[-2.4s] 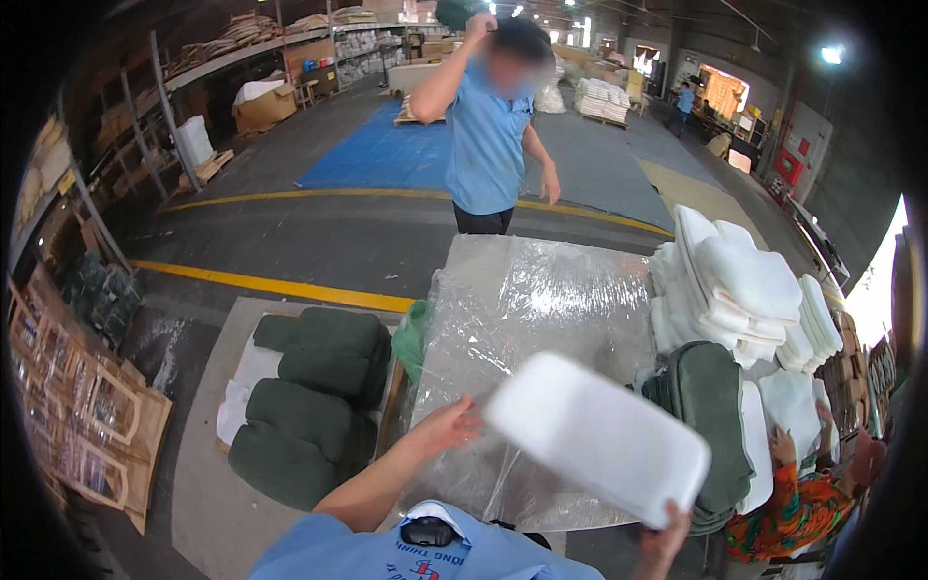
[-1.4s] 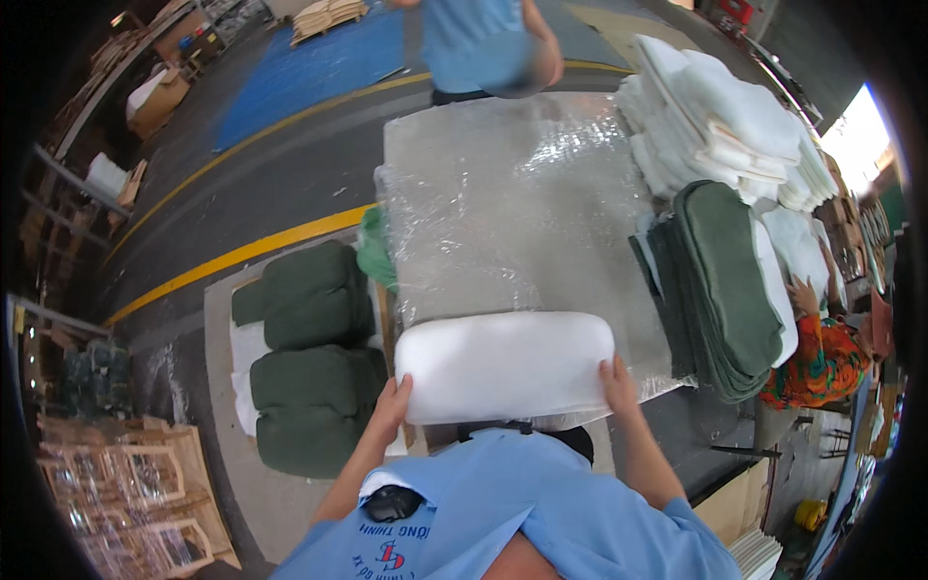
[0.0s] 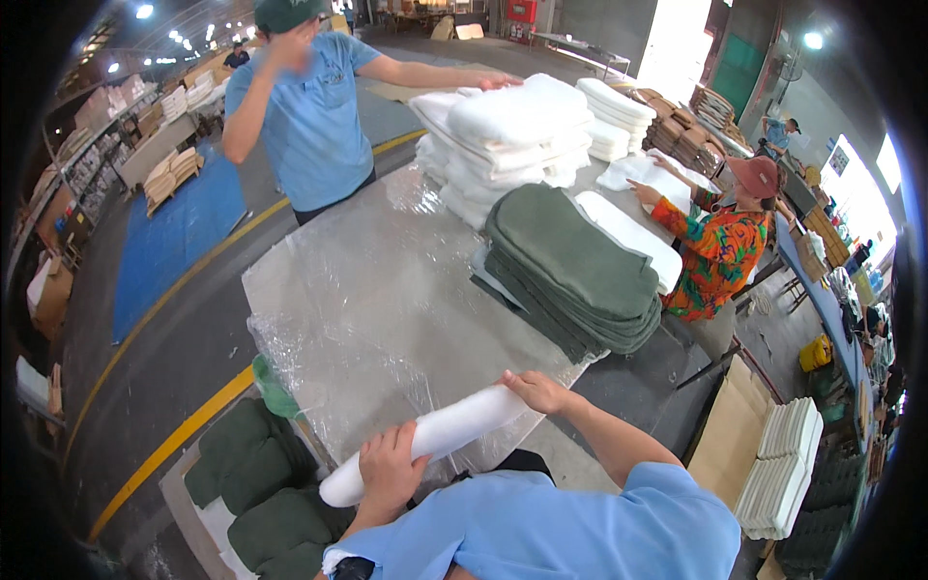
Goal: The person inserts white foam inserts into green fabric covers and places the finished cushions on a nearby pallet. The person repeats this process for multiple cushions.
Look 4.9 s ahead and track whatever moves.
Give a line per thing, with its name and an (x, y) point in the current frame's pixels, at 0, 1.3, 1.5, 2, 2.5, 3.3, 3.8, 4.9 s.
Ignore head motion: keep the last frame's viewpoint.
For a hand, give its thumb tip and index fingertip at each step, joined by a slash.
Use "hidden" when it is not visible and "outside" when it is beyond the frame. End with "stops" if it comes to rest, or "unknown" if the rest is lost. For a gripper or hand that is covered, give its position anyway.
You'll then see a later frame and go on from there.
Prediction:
white foam insert: (432, 438) (442, 434) (416, 459) (385, 507) stops
green fabric cover: (573, 249) (555, 244) (527, 215) (394, 354) (404, 350) (408, 365) (413, 373) (378, 377)
left hand: (427, 457)/(414, 425) (419, 461)/(418, 440) (409, 472)/(409, 452) (396, 460)/(378, 426) (335, 366)/(320, 351) (352, 419)/(378, 365) (371, 395)/(392, 366) (333, 377)/(345, 363)
right hand: (501, 371)/(497, 388) (568, 202)/(569, 201) (568, 179)/(564, 166) (430, 273)/(414, 260) (458, 275)/(441, 274) (454, 308)/(440, 302) (451, 309)/(438, 310) (395, 386)/(420, 384)

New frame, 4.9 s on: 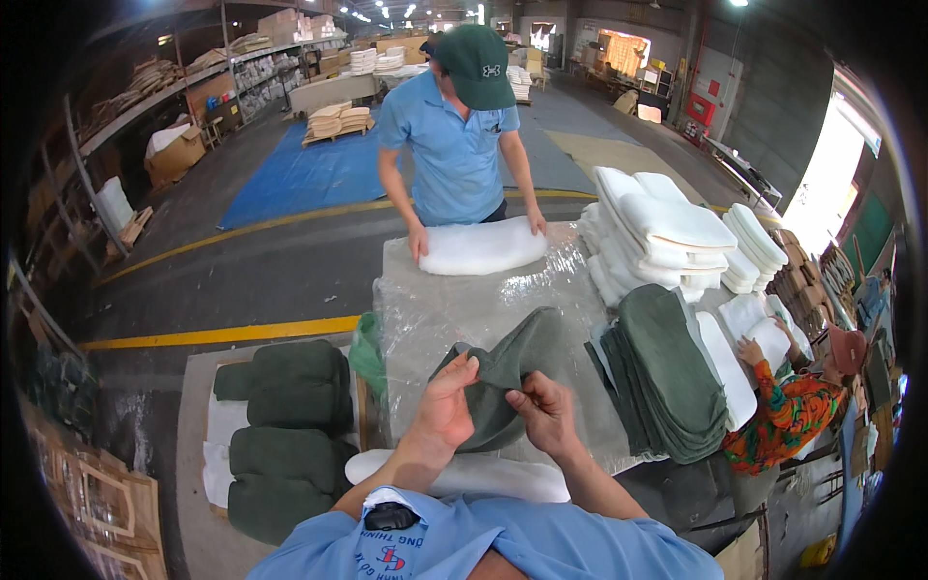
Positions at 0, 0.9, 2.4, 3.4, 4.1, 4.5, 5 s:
green fabric cover: (500, 380) (517, 377) (446, 345) (472, 394) (518, 398) (528, 427) (507, 434)
left hand: (472, 360)/(486, 355) (486, 439)/(507, 430) (399, 316)/(415, 302) (418, 381)/(455, 371) (429, 405)/(454, 385) (433, 420)/(449, 412) (419, 425)/(432, 428)
right hand: (506, 395)/(526, 403) (533, 264)/(532, 274) (582, 384)/(577, 375) (552, 349)/(547, 344) (613, 393)/(613, 372) (478, 371)/(483, 387) (442, 402)/(446, 418)

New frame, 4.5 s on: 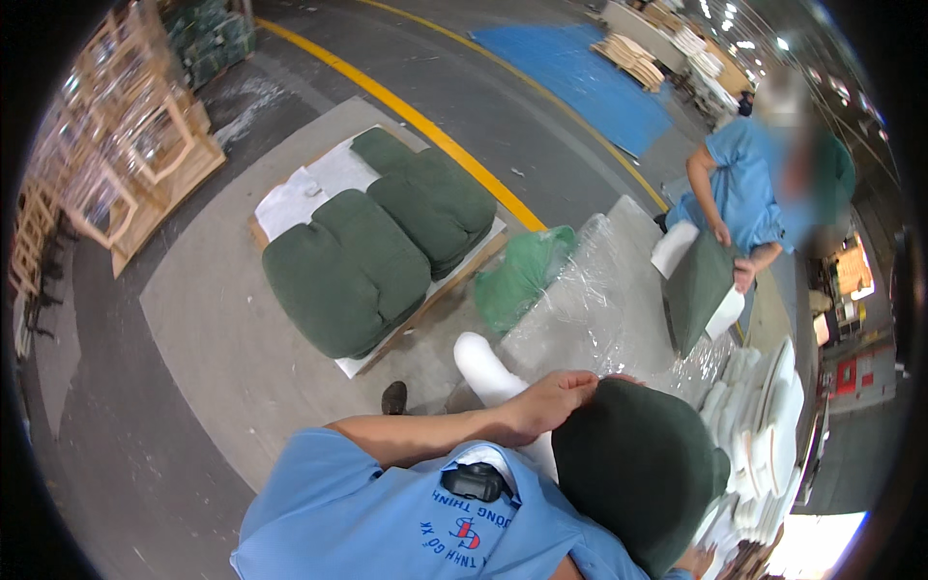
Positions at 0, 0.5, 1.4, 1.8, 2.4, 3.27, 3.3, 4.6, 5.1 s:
white foam insert: (500, 389) (500, 389) (500, 389) (500, 389) (500, 389) (500, 389) (500, 389) (562, 510) (554, 508)
green fabric cover: (635, 467) (622, 457) (547, 389) (531, 406) (532, 404) (487, 407) (486, 410) (510, 438) (522, 438)
left hand: (597, 393)/(610, 399) (572, 379)/(573, 390) (468, 331)/(470, 330) (468, 354)/(479, 325) (460, 359)/(477, 341) (427, 351)/(431, 350) (424, 350)/(428, 350) (542, 467)/(548, 494) (547, 479)/(560, 493)
right hand: (645, 389)/(625, 397) (605, 381)/(588, 393) (511, 320)/(501, 319) (515, 333)/(513, 322) (573, 504)/(591, 482) (541, 504)/(555, 492) (537, 505)/(552, 493) (514, 477)/(522, 447) (509, 486)/(508, 485)

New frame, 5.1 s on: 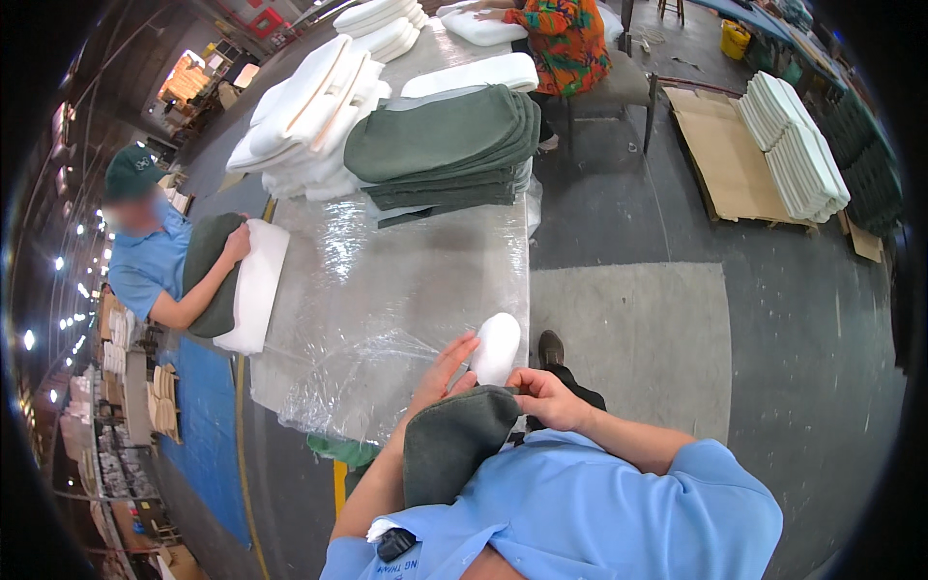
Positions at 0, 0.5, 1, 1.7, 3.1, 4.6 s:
white foam insert: (493, 352) (494, 357) (491, 354) (491, 354) (489, 327) (532, 332)
green fabric cover: (454, 439) (457, 455) (463, 457) (455, 457) (436, 428) (493, 399)
left hand: (475, 375)/(480, 342) (471, 393)/(467, 391) (485, 410)/(480, 409) (505, 414)/(495, 411) (493, 368)/(486, 357) (541, 328)/(526, 338)
right hand: (508, 401)/(509, 399) (509, 418)/(513, 408) (511, 424)/(508, 414) (513, 426)/(513, 418) (497, 380)/(503, 369) (540, 344)/(542, 358)

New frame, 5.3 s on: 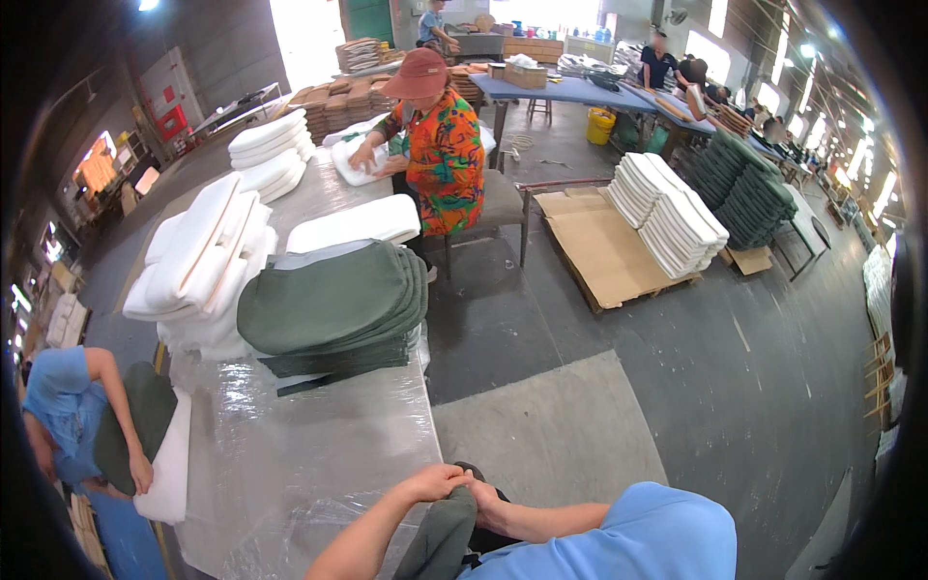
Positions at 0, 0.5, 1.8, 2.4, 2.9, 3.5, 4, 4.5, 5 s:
white foam insert: hidden hidden (448, 491) (438, 496) (347, 527) (222, 546) (337, 524) (442, 484) (435, 509)
green fabric cover: (439, 534) (447, 531) (454, 557) (448, 571) outside (322, 540) (410, 564) (449, 556) (459, 554)
left hand: (473, 479)/(459, 489) (472, 478)/(461, 485) (412, 540)/(411, 546) outside outside (297, 569)/(307, 551) (397, 525)/(404, 519) (434, 508)/(440, 515) (439, 521)/(428, 520)
right hand: (463, 470)/(443, 482) (466, 471)/(452, 483) (463, 466)/(446, 484) (452, 496)/(437, 498) (468, 564)/(414, 572) (382, 551)/(366, 522) outside (446, 466)/(441, 468) (457, 496)/(460, 498)

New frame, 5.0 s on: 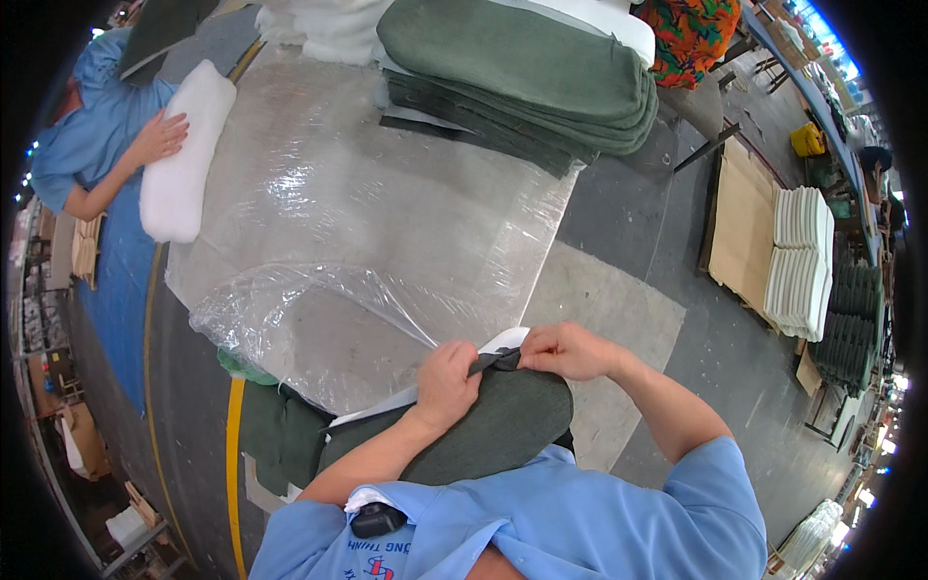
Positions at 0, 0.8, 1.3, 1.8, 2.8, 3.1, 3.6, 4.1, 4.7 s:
white foam insert: (486, 354) hidden hidden hidden (526, 324) (524, 329) (521, 344) (499, 333) (503, 339)
green fabric cover: (478, 423) (477, 408) (465, 395) (456, 387) (485, 404) (501, 407) (508, 412) (461, 390) (473, 400)
left hand: (479, 369)/(471, 363) (477, 359)/(467, 348) (472, 354)/(465, 345) (466, 330)/(454, 322) (491, 341)/(489, 348) (492, 343)/(479, 348) (497, 339)/(489, 341) (485, 323)/(476, 329) (494, 328)/(487, 333)
right hand: (527, 362)/(523, 364) (493, 348)/(496, 346) (485, 335)/(482, 321) (471, 312)/(471, 295) (531, 355)/(515, 346) (548, 340)/(514, 340) (526, 360)/(493, 365) (512, 344)/(479, 350) (507, 351)/(483, 361)

